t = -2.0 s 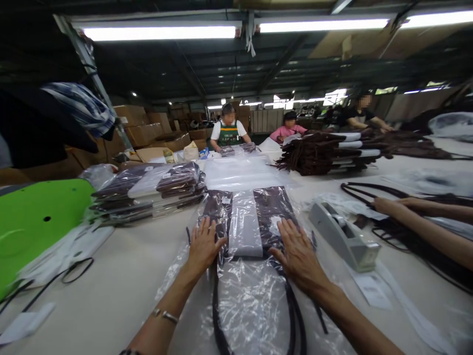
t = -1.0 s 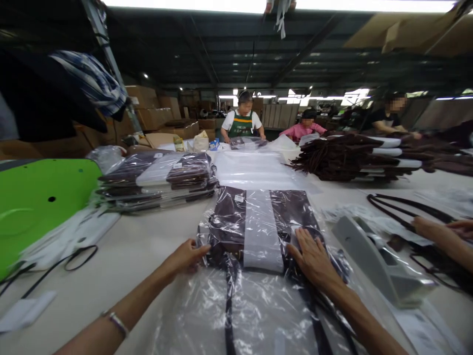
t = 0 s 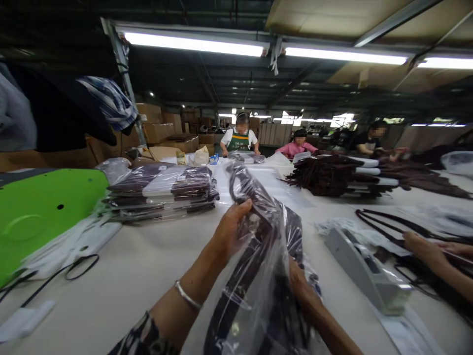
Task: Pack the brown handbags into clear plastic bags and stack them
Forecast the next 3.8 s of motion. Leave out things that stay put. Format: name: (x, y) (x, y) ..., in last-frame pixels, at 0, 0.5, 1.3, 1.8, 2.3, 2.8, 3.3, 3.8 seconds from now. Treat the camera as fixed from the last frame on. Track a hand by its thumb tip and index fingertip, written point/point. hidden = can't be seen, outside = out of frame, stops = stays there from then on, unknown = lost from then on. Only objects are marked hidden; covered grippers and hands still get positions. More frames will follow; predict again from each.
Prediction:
brown handbag in clear plastic bag: (262, 251) (270, 259) (260, 277) (258, 279) (261, 276) (255, 270) (269, 266) (268, 267)
left hand: (255, 202)/(258, 206) (330, 278)/(325, 281) (337, 339)/(327, 316) outside (263, 263)/(263, 245) (202, 253)/(200, 240) (205, 262)/(205, 243) outside

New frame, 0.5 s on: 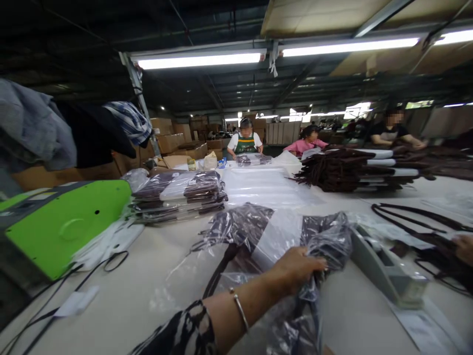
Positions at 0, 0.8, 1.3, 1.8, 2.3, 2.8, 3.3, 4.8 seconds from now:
brown handbag in clear plastic bag: (272, 251) (267, 272) (265, 273) (267, 270) (262, 265) (274, 261) (274, 262) (266, 269)
left hand: (328, 266)/(325, 270) (343, 328)/(335, 308) outside (268, 257)/(267, 241) (212, 250)/(211, 239) (216, 258)/(215, 241) outside (272, 336)/(269, 308)

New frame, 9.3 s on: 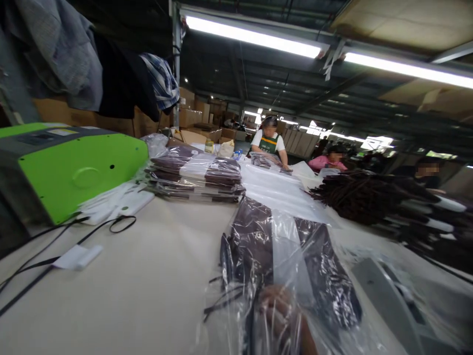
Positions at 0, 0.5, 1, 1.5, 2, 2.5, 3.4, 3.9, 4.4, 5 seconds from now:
brown handbag in clear plastic bag: hidden hidden (287, 275) (290, 276) (297, 280) (300, 284) (305, 287) (295, 268) stops

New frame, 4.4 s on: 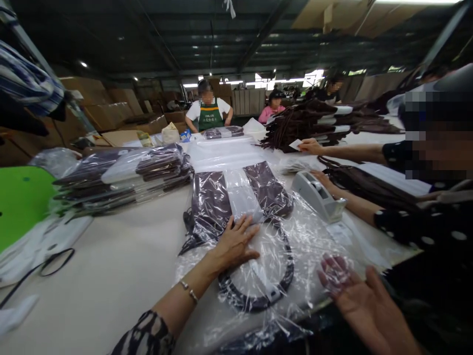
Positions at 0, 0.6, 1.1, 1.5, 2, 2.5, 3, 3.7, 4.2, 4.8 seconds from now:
brown handbag in clear plastic bag: (244, 212) (241, 214) (240, 214) (241, 209) (246, 210) (242, 212) (239, 218) (238, 222) (238, 218) (239, 211)
left hand: (258, 255)/(259, 227) (263, 264)/(260, 229) (236, 222)/(230, 202) (217, 186)/(211, 177) (216, 190)/(208, 183) (220, 236)/(218, 215) (172, 345)/(158, 310) (164, 280)/(164, 255) (192, 246)/(191, 253) (217, 230)/(213, 231)
right hand: (361, 265)/(336, 257) (373, 289)/(379, 288) (308, 226)/(308, 211) (237, 179)/(242, 169) (260, 179)/(267, 172) (212, 233)/(217, 213) (199, 285)/(199, 253) (203, 281)/(196, 281) (226, 229)/(228, 234) (236, 222)/(236, 225)

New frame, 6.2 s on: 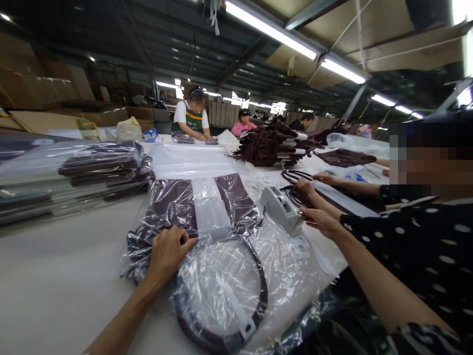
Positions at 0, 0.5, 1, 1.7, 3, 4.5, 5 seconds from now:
brown handbag in clear plastic bag: (211, 223) (212, 223) (210, 228) (207, 228) (211, 227) (188, 244) (187, 236)
piece of clear tape: (299, 212) (307, 212) (299, 234) (202, 242) hidden hidden hidden
left hand: (194, 238)/(187, 246) (194, 239)/(187, 245) (193, 240)/(188, 245) (192, 242)/(188, 244) (156, 228)/(149, 214) (169, 348)/(167, 352) outside/(122, 318)
right hand: (298, 208)/(296, 212) (310, 212)/(310, 215) (292, 230)/(294, 234) (204, 239)/(217, 238) (249, 210)/(252, 208) unknown

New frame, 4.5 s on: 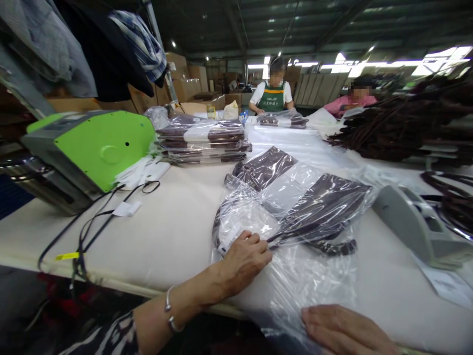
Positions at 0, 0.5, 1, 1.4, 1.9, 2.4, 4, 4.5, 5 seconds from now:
piece of clear tape: hidden hidden hidden hidden hidden hidden hidden outside (398, 237)
left hand: (267, 263)/(265, 264) (235, 241)/(239, 228) (264, 199)/(265, 197) (269, 198)/(268, 200) (262, 197)/(263, 199) (263, 199)/(263, 201) stops

